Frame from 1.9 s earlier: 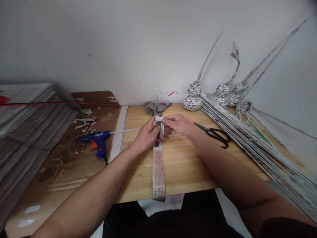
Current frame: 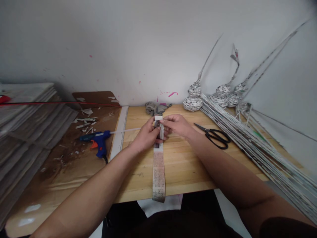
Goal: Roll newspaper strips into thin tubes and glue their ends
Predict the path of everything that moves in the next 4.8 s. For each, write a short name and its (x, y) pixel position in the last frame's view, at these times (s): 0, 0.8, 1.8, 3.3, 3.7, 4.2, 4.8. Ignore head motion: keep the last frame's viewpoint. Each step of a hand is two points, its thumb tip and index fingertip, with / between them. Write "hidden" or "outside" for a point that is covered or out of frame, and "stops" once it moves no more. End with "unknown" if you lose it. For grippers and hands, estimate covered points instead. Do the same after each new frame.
left hand: (164, 127)/(162, 118) (163, 127)/(163, 121) (157, 119)/(160, 120) (164, 123)/(165, 127) stops
right hand: (159, 121)/(161, 125) (159, 120)/(161, 125) (149, 106)/(153, 111) (162, 122)/(160, 127) stops

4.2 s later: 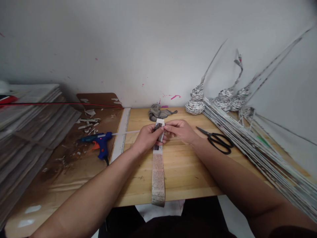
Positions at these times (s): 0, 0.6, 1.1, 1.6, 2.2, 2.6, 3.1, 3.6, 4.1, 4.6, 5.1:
left hand: (166, 127)/(166, 130) (167, 128)/(168, 132) (167, 127)/(168, 133) (167, 128)/(169, 133) (166, 129)/(169, 134) (166, 127)/(168, 132) (166, 127)/(169, 133) (167, 127)/(169, 133) (167, 127)/(170, 133) (168, 137)/(171, 135) (170, 133)/(166, 131)

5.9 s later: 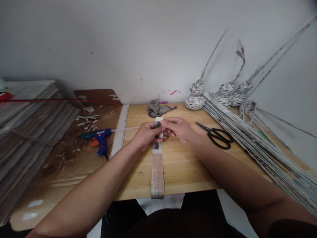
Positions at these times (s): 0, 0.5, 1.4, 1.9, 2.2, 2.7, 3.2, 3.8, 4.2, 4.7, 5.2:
left hand: (168, 127)/(167, 130) (169, 128)/(170, 132) (171, 129)/(172, 137) (171, 128)/(173, 135) (172, 130)/(175, 135) (170, 128)/(171, 129) (170, 128)/(168, 128) (170, 128)/(169, 130) (169, 128)/(170, 132) (170, 128)/(170, 134) (173, 132)/(175, 136)
right hand: (160, 122)/(162, 128) (161, 122)/(163, 126) (160, 123)/(166, 127) (162, 125)/(162, 128) (162, 125)/(164, 128) (162, 122)/(165, 125) (164, 116)/(164, 123) (162, 121)/(163, 125) stops

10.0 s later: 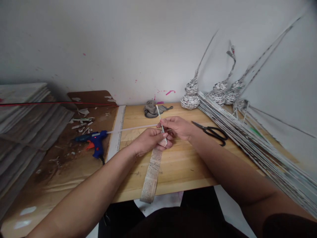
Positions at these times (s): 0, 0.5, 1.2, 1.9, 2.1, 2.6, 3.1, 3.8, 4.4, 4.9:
left hand: (171, 134)/(172, 139) (171, 136)/(172, 140) (173, 136)/(173, 141) (172, 136)/(173, 141) (172, 136)/(173, 141) (173, 137)/(173, 143) (172, 137)/(173, 143) stops

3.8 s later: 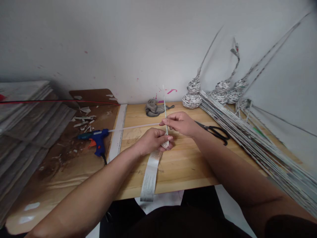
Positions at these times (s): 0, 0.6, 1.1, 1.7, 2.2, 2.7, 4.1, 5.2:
newspaper strip: (155, 155) (155, 154) (156, 154) (157, 153) (157, 152) (158, 151) (159, 149) (159, 147)
left hand: (174, 137)/(172, 145) (174, 137)/(173, 144) (175, 137)/(173, 144) (175, 136)/(175, 143) (173, 135)/(173, 141) (174, 137)/(173, 143) (173, 135)/(175, 140) (172, 134)/(172, 138)
right hand: (163, 120)/(161, 125) (162, 119)/(163, 124) (163, 118)/(162, 123) (164, 121)/(163, 125) (163, 120)/(161, 125) (162, 120)/(162, 125) (164, 113)/(162, 120) (161, 121)/(156, 125)

